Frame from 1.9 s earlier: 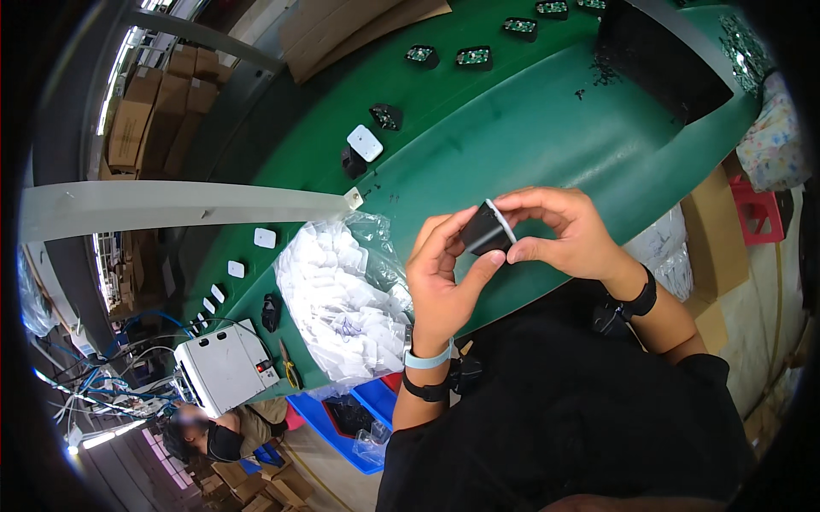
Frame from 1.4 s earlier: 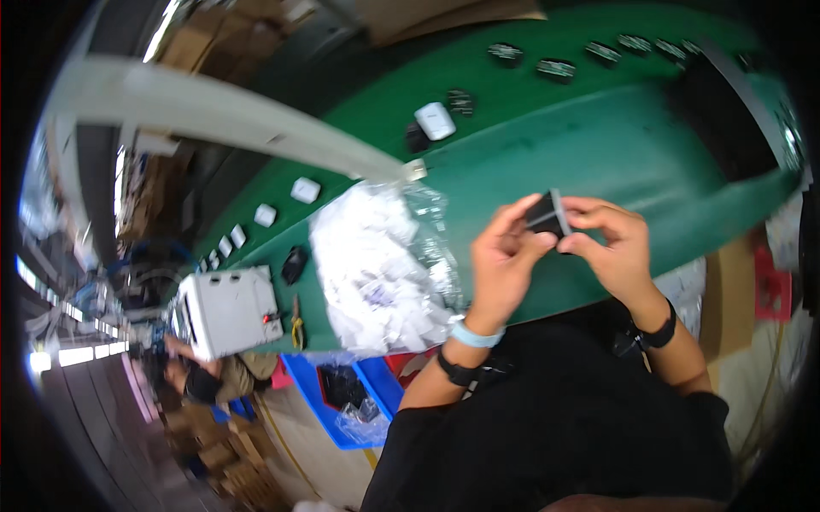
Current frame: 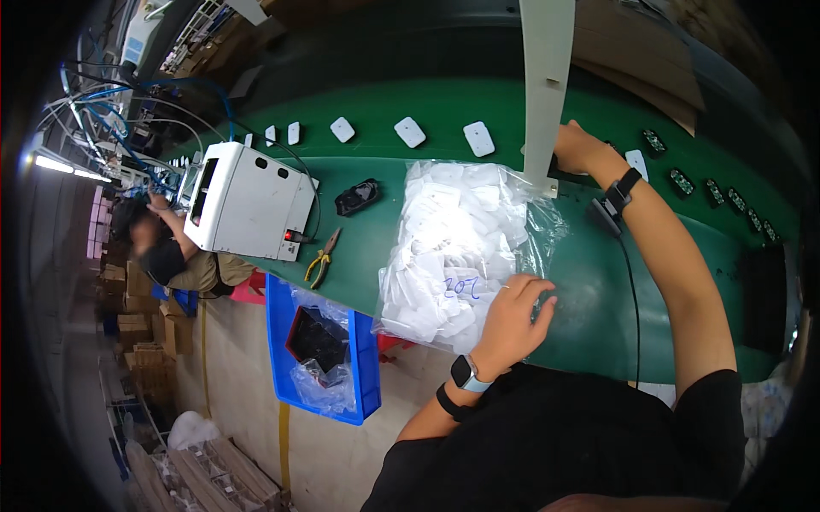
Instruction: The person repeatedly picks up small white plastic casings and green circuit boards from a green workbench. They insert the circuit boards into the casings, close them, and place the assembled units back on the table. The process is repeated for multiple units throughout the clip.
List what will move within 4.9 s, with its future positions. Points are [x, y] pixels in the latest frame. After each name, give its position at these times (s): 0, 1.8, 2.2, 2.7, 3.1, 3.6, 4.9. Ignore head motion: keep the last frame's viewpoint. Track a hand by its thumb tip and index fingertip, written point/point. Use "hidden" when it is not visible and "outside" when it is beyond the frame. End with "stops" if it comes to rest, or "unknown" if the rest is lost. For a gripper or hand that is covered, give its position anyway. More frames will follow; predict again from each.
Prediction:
white plastic cover: hidden hidden [556, 271] [648, 294] [654, 295] [640, 301] [644, 306]
left hand: [552, 298]/[551, 286] [503, 286]/[510, 277] [549, 271]/[547, 265] [641, 295]/[644, 283] [650, 307]/[651, 272] [639, 310]/[644, 276] [639, 313]/[642, 280]
right hand: [563, 161]/[537, 148] [712, 274]/[713, 271] [719, 275]/[720, 274] [675, 314]/[680, 312] [670, 309]/[681, 307] [658, 312]/[665, 310] [657, 318]/[662, 296]

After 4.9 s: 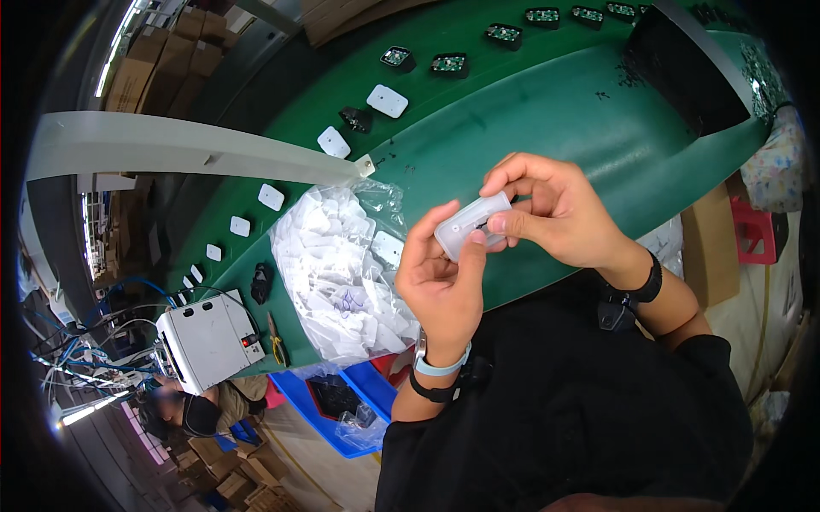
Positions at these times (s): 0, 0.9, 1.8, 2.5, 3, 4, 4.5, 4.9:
black casing with circuit board: hidden hidden [499, 201] [495, 205] [481, 205] hidden hidden hidden
white plastic cover: [471, 224] [502, 213] [553, 214] [518, 197] [504, 202] [276, 209] [269, 200] [261, 194]
left hand: [475, 233]/[451, 200] [485, 214]/[481, 195] [509, 222]/[486, 192] [507, 232]/[481, 190] [495, 224]/[467, 191] [272, 213]/[259, 202] [261, 197]/[249, 197] [399, 250]/[387, 235]
right hand: [495, 225]/[486, 197] [499, 252]/[478, 186] [566, 251]/[525, 183] [520, 239]/[508, 179] [506, 240]/[499, 181] [490, 248]/[472, 222] [552, 205]/[547, 196] [619, 113]/[618, 108]

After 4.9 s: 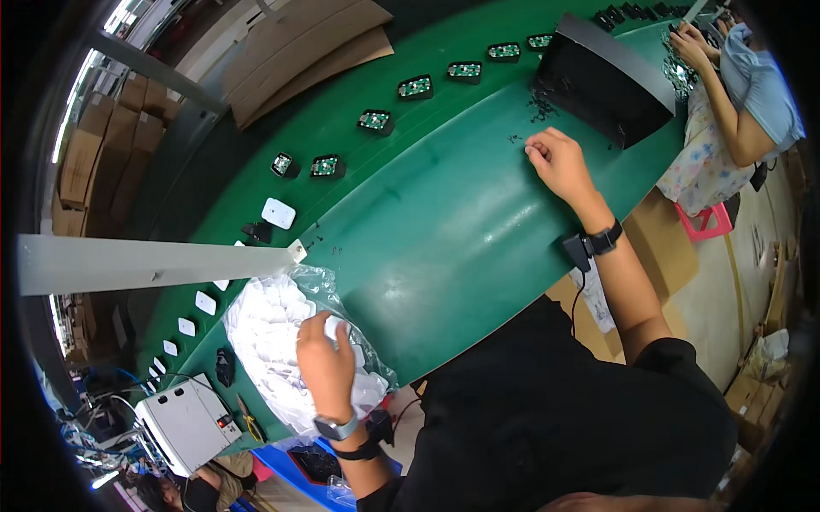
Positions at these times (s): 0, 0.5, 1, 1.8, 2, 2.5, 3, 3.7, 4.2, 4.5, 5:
black casing with circuit board: [258, 232] [258, 232] [258, 232] [258, 232] [258, 232] hidden hidden hidden hidden hidden [350, 307]
white plastic cover: [336, 329] [320, 335] [401, 294] [399, 290] [405, 292] [411, 299] [408, 298] [420, 263] [485, 227] [477, 245] [403, 303]
left hand: [341, 328]/[327, 316] [323, 333]/[311, 318] [402, 308]/[382, 278] [420, 306]/[395, 266] [421, 306]/[399, 265] [421, 312]/[397, 270] [413, 310]/[391, 278] [327, 296]/[330, 294] [244, 230]/[239, 230] [216, 249]/[206, 246] [321, 328]/[331, 301]
right hand: [533, 150]/[531, 145] [517, 136]/[518, 132] [426, 290]/[425, 279] [428, 295]/[421, 284] [429, 293]/[427, 285] [423, 289]/[404, 265] [417, 295]/[402, 270] [436, 279]/[402, 228] [508, 228]/[470, 186] [502, 247]/[460, 200] [418, 316]/[386, 263]

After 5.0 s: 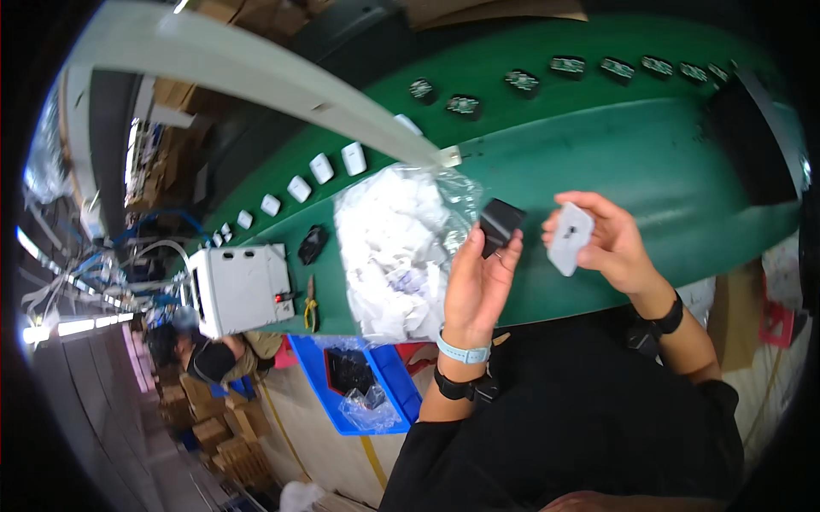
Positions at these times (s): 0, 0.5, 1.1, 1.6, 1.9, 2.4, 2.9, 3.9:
black casing with circuit board: [498, 225] [578, 214] [553, 201] [580, 122] [560, 112] hidden hidden hidden
white plastic cover: [569, 238] [593, 220] [570, 210] [562, 106] [543, 92] [518, 99] stops
left hand: [468, 232]/[486, 211] [567, 242]/[544, 187] [554, 225]/[547, 190] [524, 227]/[515, 207] [458, 239]/[449, 224] [422, 225]/[421, 207] [426, 221]/[424, 208] [520, 230]/[523, 225]
right hand: [576, 256]/[562, 195] [578, 253]/[587, 185] [565, 238]/[576, 189] [564, 126]/[572, 113] [550, 117]/[557, 101] [644, 224]/[646, 218] [679, 153]/[679, 146] [667, 150]/[668, 147]

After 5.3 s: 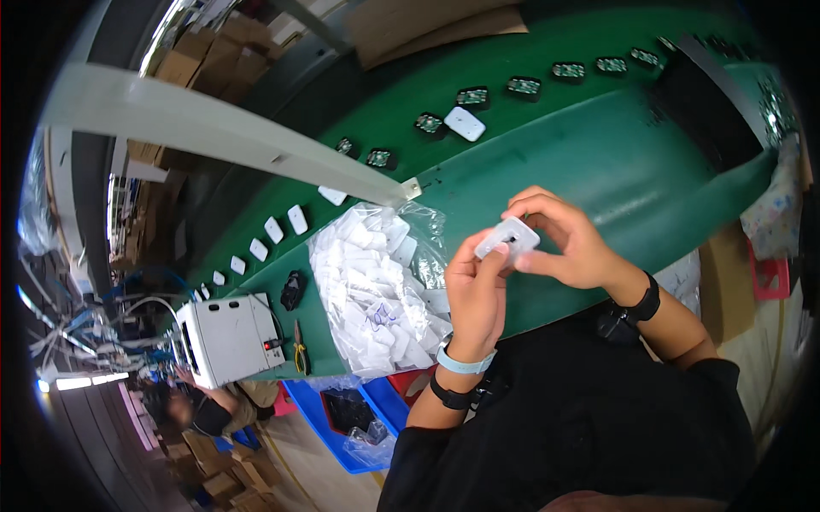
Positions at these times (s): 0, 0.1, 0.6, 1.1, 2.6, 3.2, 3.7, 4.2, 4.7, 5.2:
black casing with circuit board: [346, 147] [346, 147] [343, 149] [340, 151] [583, 367] [557, 299] [522, 273] [507, 259] [509, 259] [487, 191]
white plastic cover: [507, 241] [513, 246] [574, 212] [607, 218] [580, 335] [567, 282] [538, 262] [517, 253] [516, 248] [495, 175]
left hand: [501, 245]/[501, 223] [501, 250]/[506, 229] [329, 198]/[334, 197] [348, 151]/[328, 158] [571, 364]/[568, 326] [563, 311]/[546, 267] [537, 285]/[521, 239] [514, 272]/[498, 237] [519, 276]/[503, 242] [495, 229]/[452, 186]
right hand: [519, 257]/[508, 213] [520, 271]/[499, 215] [597, 205]/[554, 180] [635, 218]/[590, 183] [581, 373]/[586, 334] [577, 310]/[570, 286] [550, 278]/[534, 257] [523, 286]/[513, 244] [529, 276]/[515, 242] [515, 196]/[506, 176]

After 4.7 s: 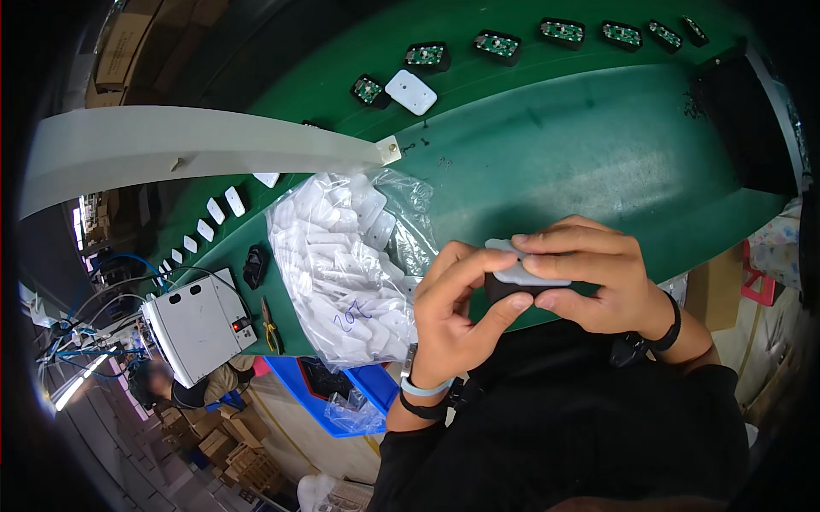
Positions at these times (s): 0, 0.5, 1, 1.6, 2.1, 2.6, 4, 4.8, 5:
black casing with circuit board: [519, 288] [488, 170] hidden hidden hidden hidden hidden hidden hidden
white plastic cover: [525, 262] [502, 149] [481, 4] [452, 12] stops
black casing with circuit board: hidden hidden hidden [235, 193] [525, 229] [527, 242] stops
left hand: [525, 297]/[510, 256] [493, 218]/[441, 160] [299, 150]/[290, 141] [254, 191]/[233, 180] [521, 271]/[557, 256] [401, 261]/[397, 244] [568, 311]/[561, 281] [577, 312]/[578, 285] [572, 310]/[569, 281]
right hand: [538, 302]/[528, 263] [524, 179]/[515, 152] [495, 19]/[496, 2] [707, 173]/[708, 172] [686, 106]/[689, 111] [687, 121]/[688, 121] [594, 314]/[607, 315] [589, 307]/[602, 309] [587, 307]/[600, 305]

